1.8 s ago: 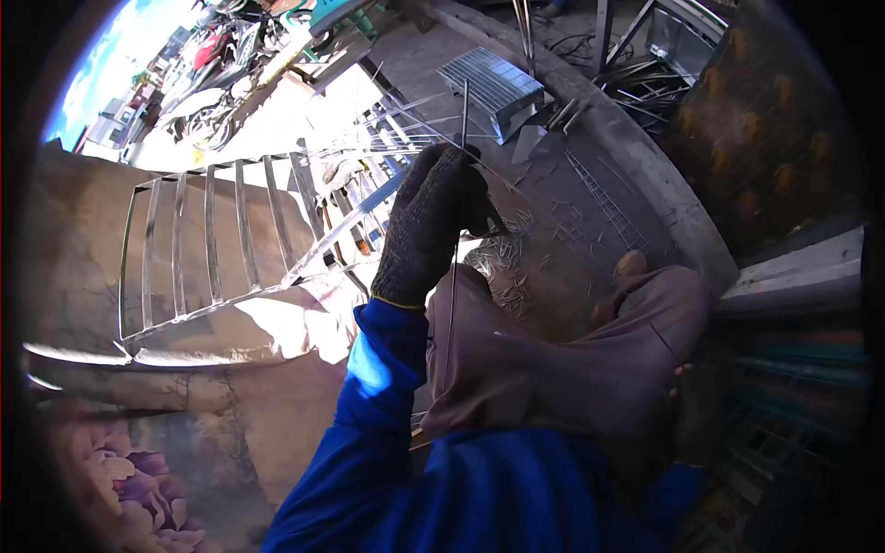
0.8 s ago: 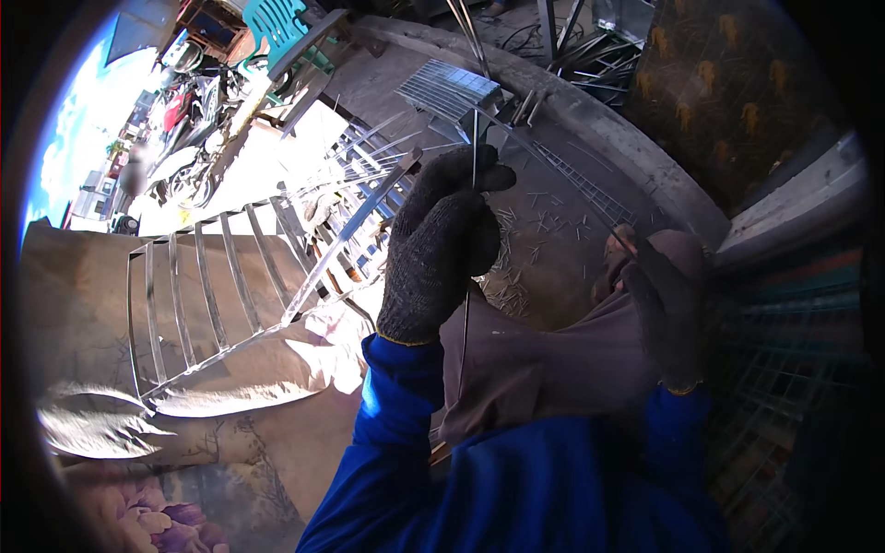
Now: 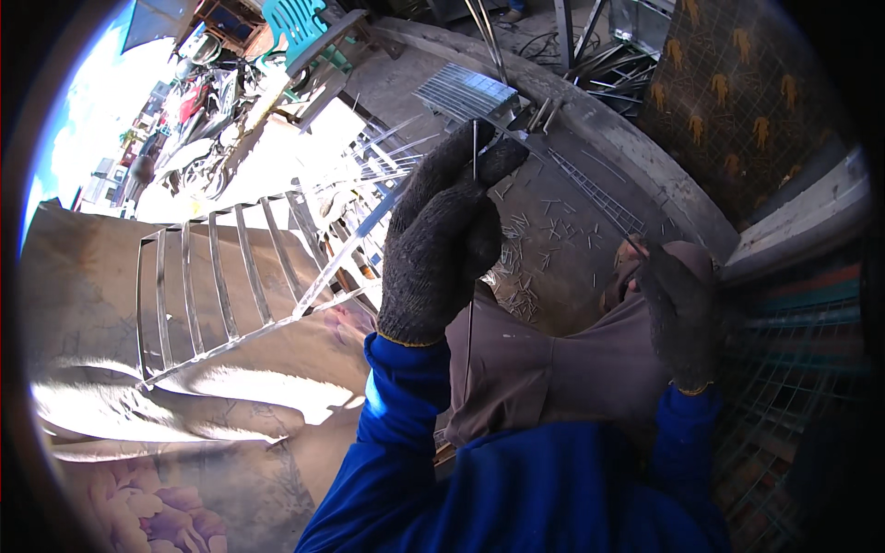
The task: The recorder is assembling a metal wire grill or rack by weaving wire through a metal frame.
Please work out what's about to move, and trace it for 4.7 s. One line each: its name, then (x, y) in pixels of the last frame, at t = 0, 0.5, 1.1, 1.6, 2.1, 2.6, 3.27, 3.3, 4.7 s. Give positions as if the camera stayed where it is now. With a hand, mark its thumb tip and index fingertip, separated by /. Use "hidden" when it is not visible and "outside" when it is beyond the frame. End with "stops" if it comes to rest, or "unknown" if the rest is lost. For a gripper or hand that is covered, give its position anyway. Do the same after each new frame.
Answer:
thin metal rod: (473, 270) (466, 274) (465, 276) (459, 277) (460, 279) (463, 279) (465, 277) (465, 278) (482, 286)
thin metal rod: (571, 191) (566, 193) (564, 194) (561, 196) (560, 197) (564, 197) (584, 191) (586, 190) (639, 90)
left hand: (464, 187)/(474, 131) (459, 188)/(460, 131) (465, 191)/(455, 132) (460, 194)/(444, 128) (456, 189)/(442, 125) (455, 194)/(443, 130) (469, 200)/(450, 137) (466, 199)/(452, 137) (488, 201)/(500, 155)
right hand: (650, 285)/(640, 249) (651, 288)/(645, 252) (649, 292)/(640, 257) (643, 296)/(638, 261) (643, 298)/(640, 262) (645, 303)/(641, 264) (671, 288)/(665, 253) (677, 283)/(671, 249) (777, 57)/(745, 29)

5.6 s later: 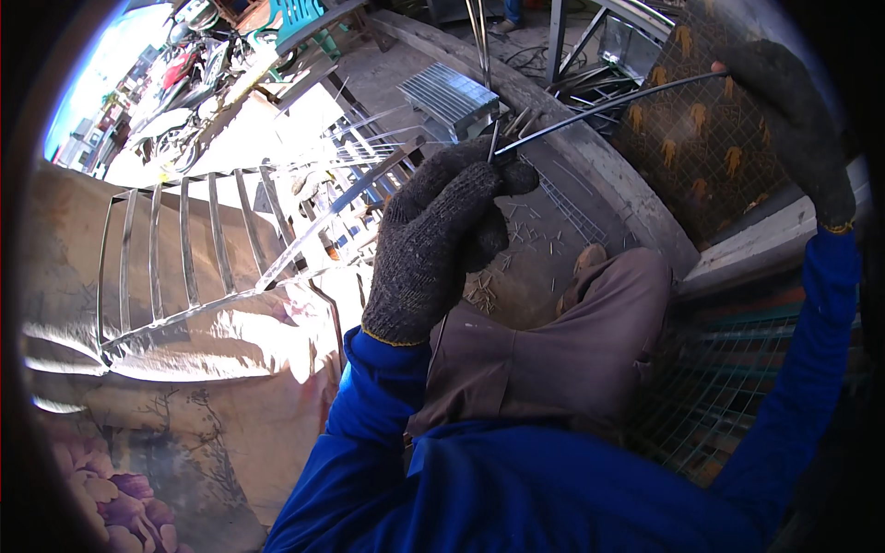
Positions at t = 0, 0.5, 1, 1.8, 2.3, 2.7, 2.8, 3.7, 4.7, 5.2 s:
thin metal rod: (462, 263) (453, 262) (436, 259) (407, 235) (438, 182) (456, 213) (456, 215) (438, 267) (446, 277) (434, 267)
thin metal rod: (622, 98) (603, 102) (577, 93) (494, 177) (447, 119) (457, 164) (452, 169) (445, 264) (456, 273) (445, 263)
left hand: (479, 164)/(504, 150) (479, 191)/(487, 158) (446, 181)/(458, 141) (405, 137)/(419, 104) (359, 26)/(406, 6) (412, 49)/(428, 48) (405, 58)/(422, 55) (373, 125)/(381, 125) (379, 129)/(388, 126) (386, 137)/(388, 131)
right hand: (764, 85)/(736, 60) (735, 91)/(720, 67) (740, 104)/(714, 71) (554, 292)/(551, 242) (479, 228)/(470, 201) (472, 222)/(458, 213) (473, 236)/(458, 225) (488, 354)/(482, 354) stops

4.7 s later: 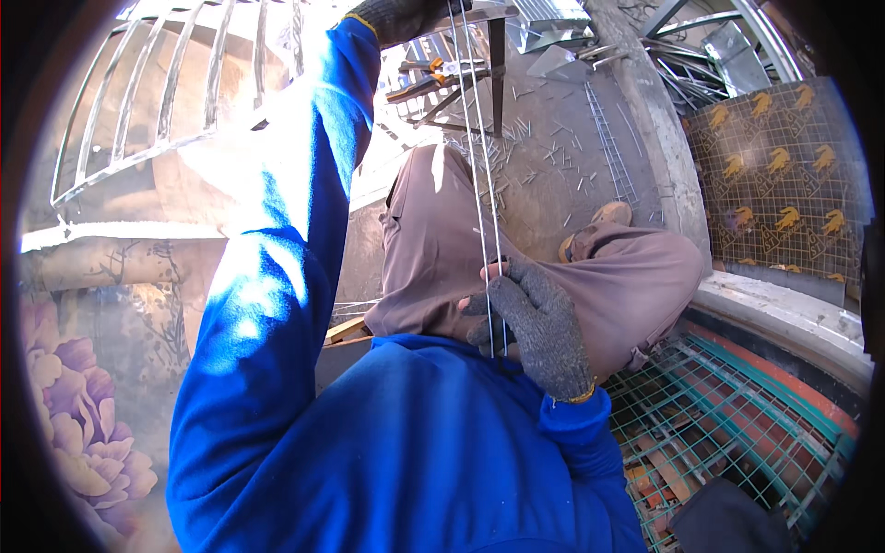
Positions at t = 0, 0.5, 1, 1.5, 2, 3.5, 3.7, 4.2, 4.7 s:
thin metal rod: (474, 173) (462, 156) (468, 151) stops
thin metal rod: (488, 173) (476, 156) (482, 152) stops
left hand: outside outside (450, 7)/outside stops
right hand: (492, 281)/(486, 273) (494, 286)/(480, 274) (490, 287)/(481, 275) (490, 282)/(483, 283) (493, 281)/(487, 287) stops

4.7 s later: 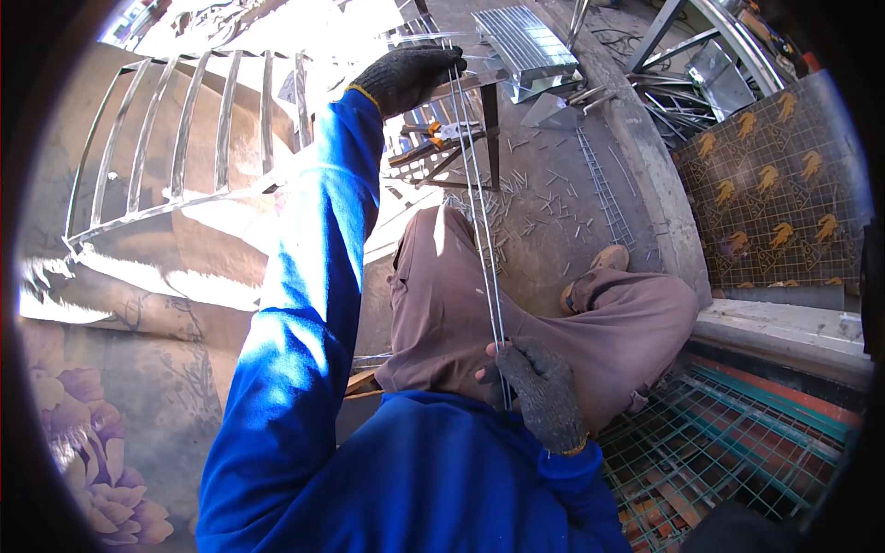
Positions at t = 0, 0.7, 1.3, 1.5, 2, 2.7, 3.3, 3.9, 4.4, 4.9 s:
thin metal rod: (474, 217) (476, 217) (478, 217) (476, 217) (489, 216) (479, 227) (481, 243) stops
thin metal rod: (485, 217) (487, 217) (488, 217) (487, 216) (499, 215) (489, 226) (491, 242) stops

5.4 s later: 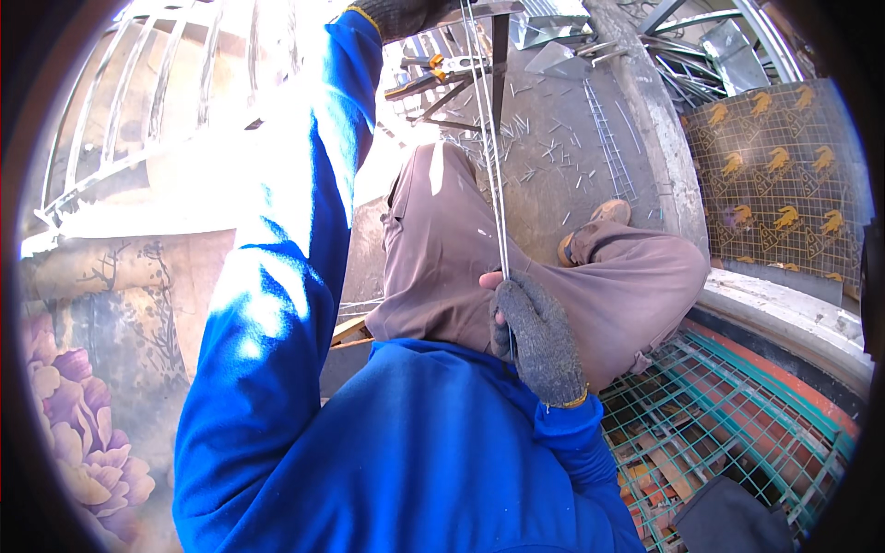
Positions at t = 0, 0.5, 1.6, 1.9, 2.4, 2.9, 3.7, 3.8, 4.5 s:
thin metal rod: (488, 169) (481, 156) (564, 54) (558, 24) outside hidden hidden hidden hidden
thin metal rod: (496, 169) (490, 156) (579, 54) (576, 20) outside hidden hidden hidden hidden
left hand: outside outside (381, 33)/(383, 34) (381, 34)/(373, 42) (389, 40)/(374, 55) (387, 42)/(371, 59) (332, 43)/(334, 60) (319, 51)/(317, 67) (308, 46)/(308, 65)
right hand: (502, 292)/(489, 282) (501, 297)/(484, 287) (579, 235)/(567, 230) (595, 210)/(588, 205) (562, 22)/(566, 29) (491, 16)/(499, 16) (653, 241)/(657, 241) (632, 221)/(643, 216) (599, 206)/(613, 201)

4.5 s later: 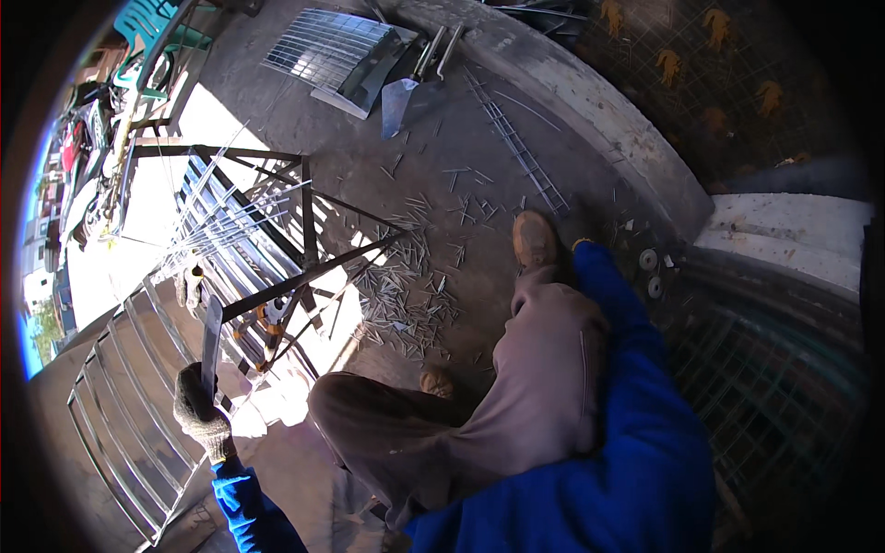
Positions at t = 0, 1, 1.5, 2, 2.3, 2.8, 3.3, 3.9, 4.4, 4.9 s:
small wire mesh piece: hidden (658, 185) (479, 291) (432, 303) (411, 338) (422, 317) (439, 299) (395, 192) (434, 149) (455, 179)
left hand: (187, 376)/(203, 370) (193, 335)/(199, 332) (203, 342)/(209, 339) (200, 341)/(205, 340) (200, 341)/(205, 339) (197, 343)/(204, 340) (201, 342)/(204, 336) (198, 342)/(201, 336) stops
right hand: (561, 216)/(573, 197) (714, 206)/(706, 206) (494, 251)/(508, 236) (454, 294)/(467, 269) (427, 329)/(437, 312) (437, 298)/(446, 271) (448, 292)/(454, 259) (445, 223)/(450, 197) (458, 139)/(469, 120) (485, 182)/(497, 176)

